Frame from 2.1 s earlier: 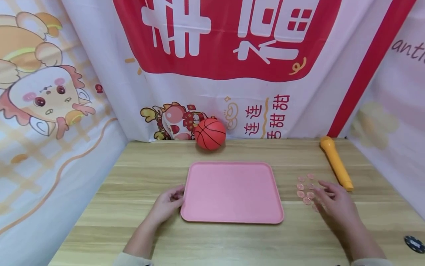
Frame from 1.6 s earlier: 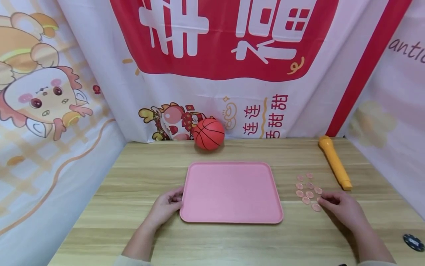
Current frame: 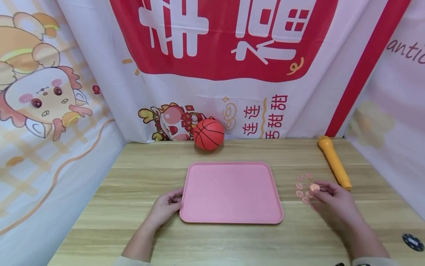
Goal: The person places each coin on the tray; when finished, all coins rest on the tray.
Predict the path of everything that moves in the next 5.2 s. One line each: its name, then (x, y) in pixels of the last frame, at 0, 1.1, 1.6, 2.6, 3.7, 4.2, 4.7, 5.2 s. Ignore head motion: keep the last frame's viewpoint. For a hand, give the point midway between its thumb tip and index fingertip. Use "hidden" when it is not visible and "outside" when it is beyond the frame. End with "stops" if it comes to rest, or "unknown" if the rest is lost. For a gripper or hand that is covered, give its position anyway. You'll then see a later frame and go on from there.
pinkish copper coin: (315, 188) (245, 168) (219, 169) (209, 175) stops
right hand: (307, 186) (241, 168) (216, 170) (205, 175) (232, 168) (263, 172) (290, 181) (308, 196)

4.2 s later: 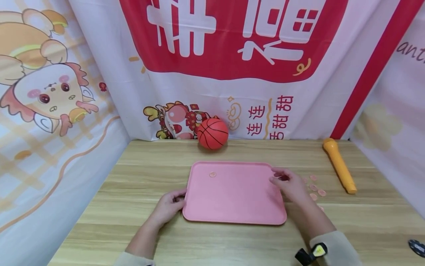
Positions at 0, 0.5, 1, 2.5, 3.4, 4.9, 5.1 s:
pinkish copper coin: hidden hidden hidden (319, 208) (291, 182) (225, 172) (223, 173)
right hand: (267, 173) (294, 182) (312, 198) (314, 208) (285, 181) (221, 171) (219, 173)

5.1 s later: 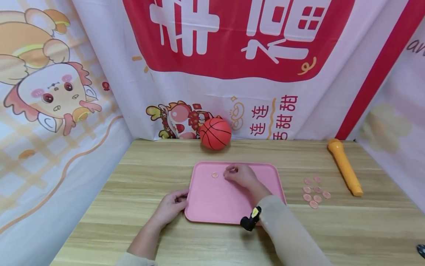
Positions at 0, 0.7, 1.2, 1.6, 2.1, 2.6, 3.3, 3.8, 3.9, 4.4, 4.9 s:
pinkish copper coin: (326, 194) (326, 194) (326, 194) (326, 194) (326, 194) (326, 194) (326, 194) (325, 194) (324, 194) (324, 191) (322, 183)
right hand: (221, 173) (220, 174) (227, 170) (245, 168) (278, 168) (309, 178) (317, 189) (320, 192) (320, 192) (320, 189) (314, 182)

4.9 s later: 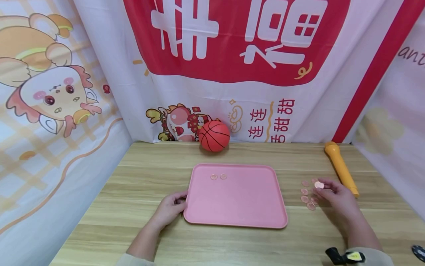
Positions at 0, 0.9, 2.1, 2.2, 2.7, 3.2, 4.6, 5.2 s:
pinkish copper coin: (319, 185) (275, 170) (232, 175) stops
right hand: (311, 183) (271, 169) (228, 175) (227, 175) (227, 176) (229, 174) (306, 180) (309, 186)

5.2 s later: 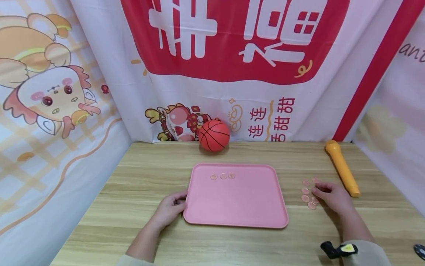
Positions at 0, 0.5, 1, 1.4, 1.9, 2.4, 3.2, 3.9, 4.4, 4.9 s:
pinkish copper coin: (315, 190) (315, 190) (316, 188) (317, 182) (302, 175) (273, 171) (245, 175) (239, 175) stops
right hand: (309, 186) (309, 187) (311, 185) (310, 178) (297, 173) (268, 170) (241, 175) (235, 175) stops

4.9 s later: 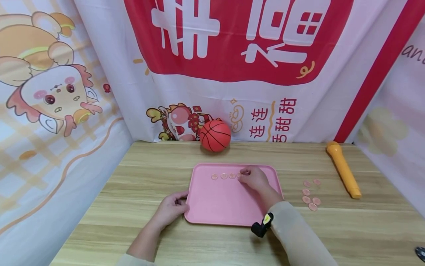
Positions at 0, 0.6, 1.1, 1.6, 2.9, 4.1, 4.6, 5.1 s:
pinkish copper coin: (317, 181) (317, 181) (317, 181) hidden (316, 182) (299, 172) (280, 168) (260, 167)
right hand: (236, 175) (236, 175) (254, 170) (291, 168) (313, 180) (294, 168) (275, 166) (256, 167)

